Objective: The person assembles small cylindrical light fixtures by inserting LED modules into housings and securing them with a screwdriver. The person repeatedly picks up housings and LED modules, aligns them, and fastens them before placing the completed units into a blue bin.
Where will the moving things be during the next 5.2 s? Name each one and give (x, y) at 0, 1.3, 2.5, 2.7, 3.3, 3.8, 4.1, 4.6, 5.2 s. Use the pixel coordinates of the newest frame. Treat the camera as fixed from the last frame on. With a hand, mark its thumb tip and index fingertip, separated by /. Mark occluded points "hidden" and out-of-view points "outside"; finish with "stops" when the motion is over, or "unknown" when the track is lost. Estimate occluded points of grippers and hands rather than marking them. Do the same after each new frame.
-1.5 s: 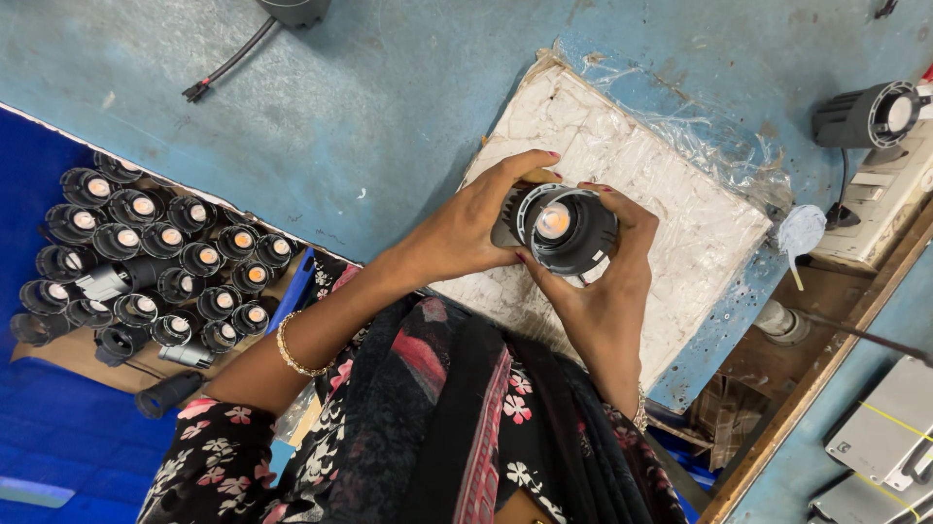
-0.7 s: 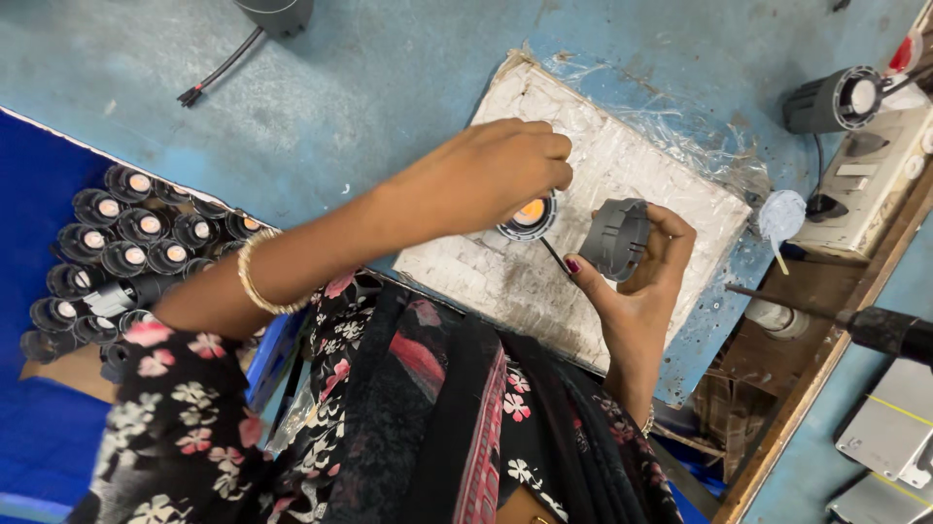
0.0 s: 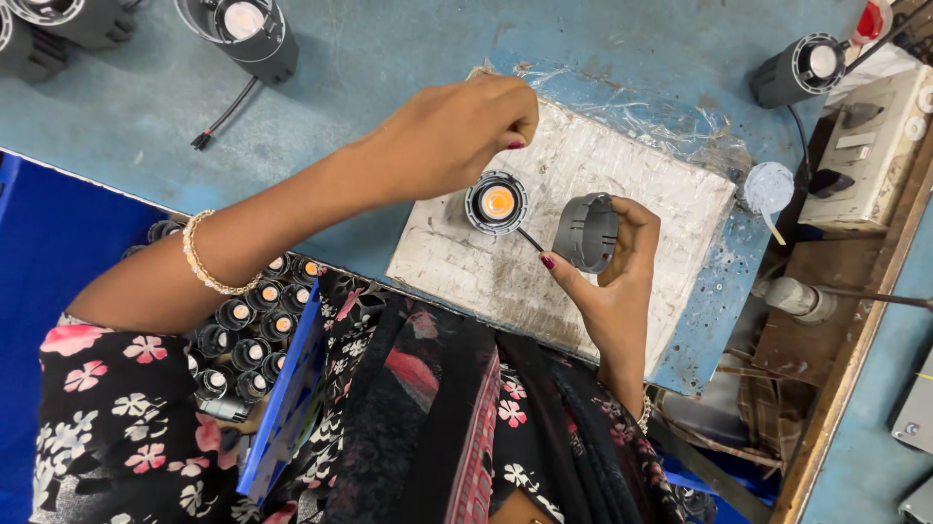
gray cylindrical LED module with cable: (497, 202) (497, 202) (505, 204) (514, 224) (514, 247) (524, 246) stops
gray ring-shaped housing: (589, 233) (533, 212) (531, 196) (542, 177) (509, 208) stops
left hand: (517, 146)/(512, 135) (465, 154)/(481, 104) (511, 246)/(500, 139) (529, 235)/(487, 145) (515, 218)/(518, 187) (521, 219)/(545, 173) (523, 221)/(542, 175) (521, 221)/(515, 209) (518, 228)/(507, 230)
right hand: (543, 259)/(611, 201) (496, 247)/(549, 170) (494, 249)/(563, 155) (504, 278)/(586, 156) (495, 286)/(536, 185) (497, 271)/(555, 184) (501, 275)/(553, 183) (505, 273)/(544, 185) (510, 277)/(544, 185)

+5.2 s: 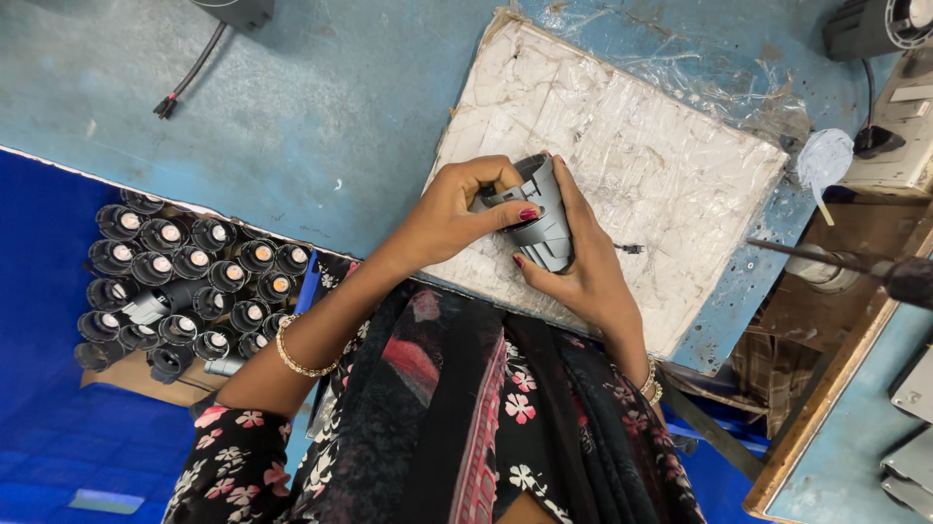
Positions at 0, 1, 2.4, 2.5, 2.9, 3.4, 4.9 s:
left hand: (530, 213)/(518, 213) (535, 215)/(522, 208) (530, 223)/(518, 218) (527, 224)/(518, 217) (525, 228)/(543, 155) (526, 228)/(551, 157) (540, 252)/(557, 144)
right hand: (521, 264)/(561, 158) (582, 174)/(593, 141) (516, 257)/(555, 157) (515, 258)/(556, 158) (512, 258)/(560, 168) (513, 259)/(560, 175) (587, 144)/(581, 120)

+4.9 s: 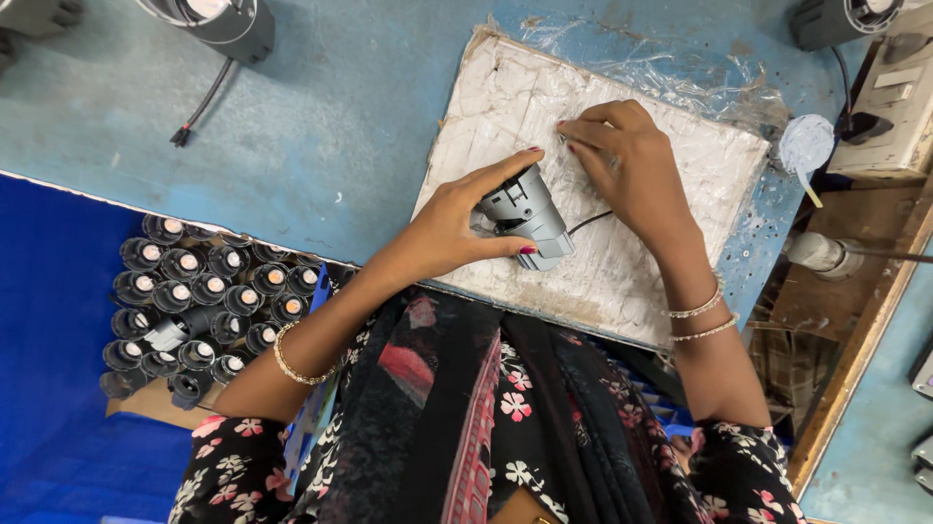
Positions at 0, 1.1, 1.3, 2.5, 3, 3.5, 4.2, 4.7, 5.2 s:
gray cylindrical LED module with cable: (538, 233) (552, 235) (554, 235) (569, 231) (563, 233) (563, 233) (566, 232) (564, 233) (554, 236)
gray ring-shaped housing: (513, 194) (528, 193) (525, 193) (541, 188) (535, 190) (537, 189) (538, 190) (538, 191) (527, 194)
green electric screwdriver: (901, 256) (901, 256) (901, 256) (901, 256) outside outside outside outside outside
left hand: (530, 253)/(540, 149) (540, 250)/(551, 154) (541, 250)/(551, 155) (551, 247)/(563, 149) (548, 247)/(559, 150) (549, 245)/(558, 151) (550, 245)/(560, 150) (549, 248)/(560, 152) (542, 250)/(551, 152)
right hand: (573, 149)/(565, 127) (588, 148)/(594, 137) (631, 166)/(630, 148) (600, 178)/(609, 170) (718, 215)/(716, 203) (774, 204)/(771, 204) (808, 217)/(811, 233) (759, 206)/(788, 213) outside

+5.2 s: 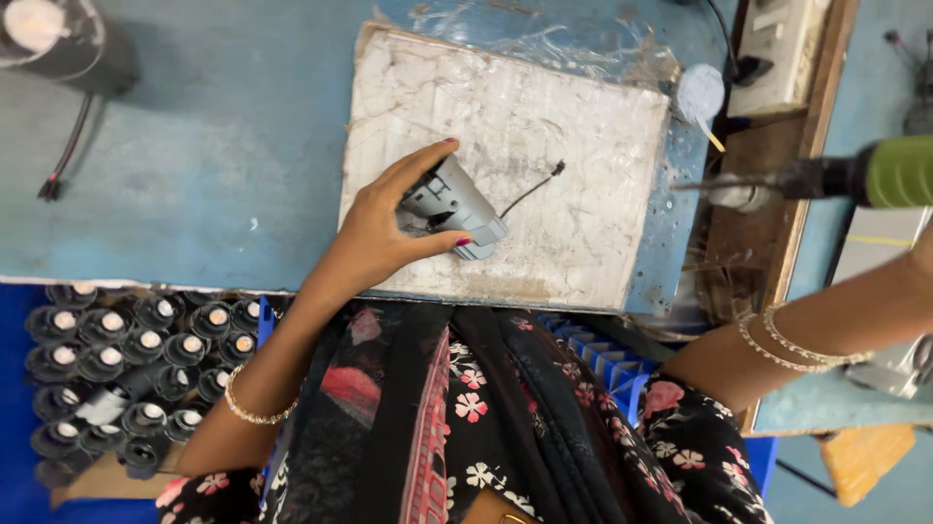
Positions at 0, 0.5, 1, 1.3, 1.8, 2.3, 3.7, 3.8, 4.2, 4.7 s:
gray cylindrical LED module with cable: (474, 227) (457, 240) (451, 238) (450, 236) (449, 237) (452, 233) (459, 236) (429, 230) stops
gray ring-shaped housing: (439, 189) (429, 201) (426, 198) (424, 198) (425, 197) (429, 194) (437, 173) (406, 174) (409, 178) (411, 181)
green electric screwdriver: (882, 173) (735, 204) (665, 245) (643, 246) (631, 238) (590, 230) (840, 316) stops
left hand: (465, 243)/(454, 144) (459, 251)/(447, 157) (458, 249)/(443, 153) (458, 249)/(442, 151) (458, 246)/(438, 149) (459, 242)/(441, 144) (475, 269)/(397, 151) (449, 259)/(378, 149) (445, 249)/(394, 152) (436, 235)/(404, 158)
right hand: (845, 209)/(894, 150) (855, 253)/(827, 203) (760, 208)/(717, 275) (734, 206)/(683, 268) (761, 218)/(682, 235) (726, 205)/(692, 185) (488, 210)/(451, 180) (480, 185)/(463, 156) (454, 140)/(449, 128) (496, 189)/(494, 179)

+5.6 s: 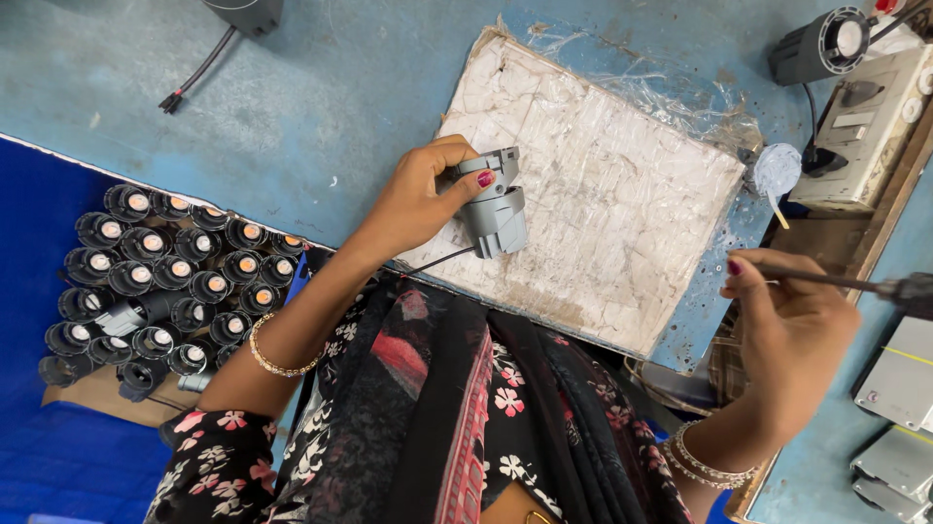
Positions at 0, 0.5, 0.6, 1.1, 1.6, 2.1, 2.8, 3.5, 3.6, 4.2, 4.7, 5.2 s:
gray cylindrical LED module with cable: (497, 224) (501, 225) (504, 223) (486, 236) (485, 238) (453, 231) (481, 234) (494, 227) (495, 227) (470, 221) (495, 228) (529, 228)
gray ring-shaped housing: (487, 170) (491, 170) (492, 169) (473, 186) (474, 186) (444, 178) (473, 180) (486, 173) (486, 173) (460, 169) (487, 177) (520, 175)
green electric screwdriver: (907, 293) (885, 282) (905, 276) outside outside outside outside outside outside outside outside outside
left hand: (487, 179)/(480, 184) (489, 180)/(485, 184) (490, 181)/(485, 182) (464, 199)/(462, 190) (465, 201)/(463, 195) (432, 192)/(425, 187) (463, 195)/(461, 190) (478, 187)/(474, 186) (477, 187)/(475, 186) (453, 181)/(444, 178) (478, 191)/(471, 190) (520, 186)/(509, 183)
right hand: (740, 266)/(744, 256) (677, 260)/(676, 248) (685, 256)/(683, 244) (733, 269)/(722, 259) (743, 272)/(744, 269) (758, 259)/(760, 256) (747, 259)/(756, 255) (751, 261)/(757, 253) (750, 263)/(757, 255) outside outside outside

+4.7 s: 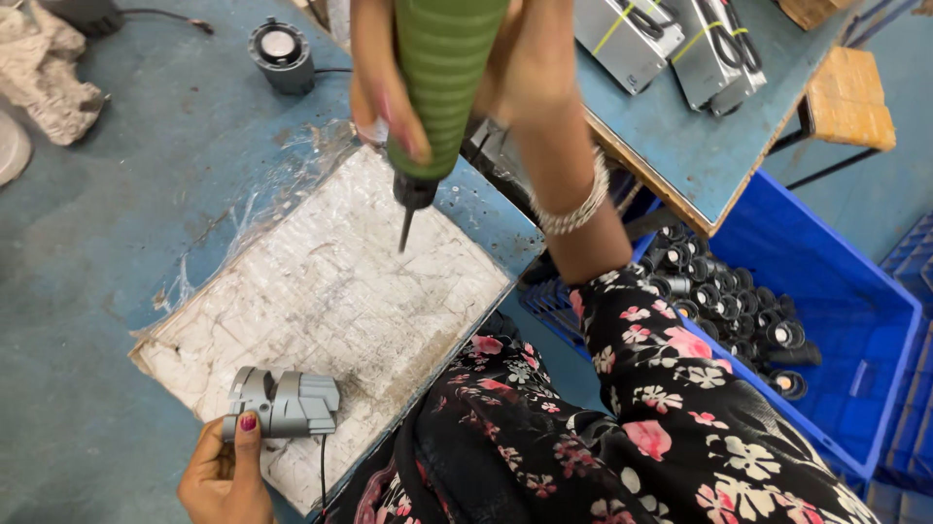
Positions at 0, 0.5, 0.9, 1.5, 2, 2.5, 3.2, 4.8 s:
gray cylindrical LED module with cable: (303, 405) (292, 399) (294, 393) (284, 401) (265, 418) (265, 419) (270, 398) outside
gray ring-shaped housing: (248, 402) (235, 397) (246, 385) (232, 393) (215, 408) (218, 411) (221, 391) outside
green electric screwdriver: (440, 80) (243, 182) (312, 247) (272, 284) (197, 366) (180, 391) (187, 267) hidden
left hand: (252, 418)/(255, 418) (240, 406)/(241, 405) (251, 391)/(254, 389) (239, 398)/(245, 391) (222, 411)/(203, 394) (228, 409)/(197, 379) (231, 391)/(225, 382) outside
right hand: outside/(349, 27) (393, 65)/(149, 254) (351, 205)/(200, 240) (342, 278)/(223, 298) (242, 382)/(127, 395) (132, 413)/(126, 417) (169, 272)/(71, 231) (321, 389)/(313, 382)

